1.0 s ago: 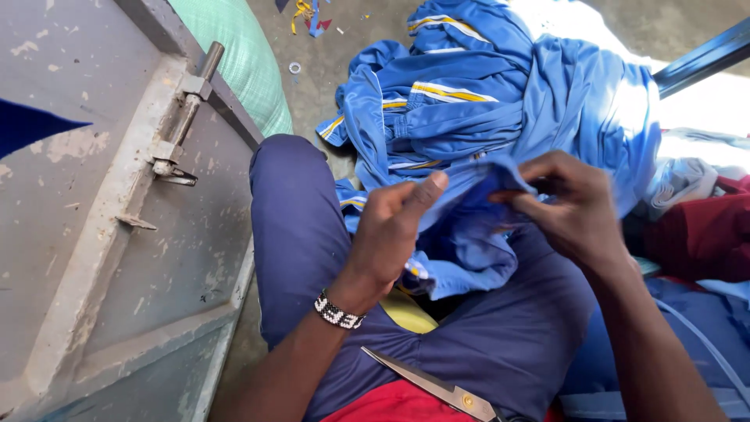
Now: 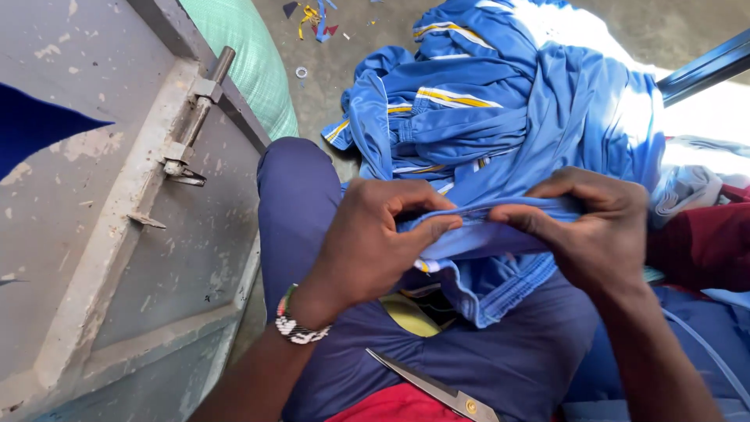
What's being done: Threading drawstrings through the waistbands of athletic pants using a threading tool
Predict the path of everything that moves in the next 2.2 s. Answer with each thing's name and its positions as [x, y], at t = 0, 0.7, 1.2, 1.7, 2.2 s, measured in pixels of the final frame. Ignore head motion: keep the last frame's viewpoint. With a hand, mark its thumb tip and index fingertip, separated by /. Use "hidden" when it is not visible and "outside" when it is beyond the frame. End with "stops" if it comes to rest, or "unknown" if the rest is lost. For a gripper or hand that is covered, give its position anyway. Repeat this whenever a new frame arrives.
light blue athletic pants: [486, 246] [460, 246] [468, 255] [451, 259] [452, 253]
left hand: [461, 217]/[453, 216] [392, 226]/[420, 212] [458, 225]/[448, 227] [458, 229]/[456, 238] [451, 222]/[455, 211]
right hand: [499, 207]/[524, 203] [500, 229]/[514, 217] [509, 209]/[514, 210] [442, 230]/[449, 197] [439, 223]/[445, 189]

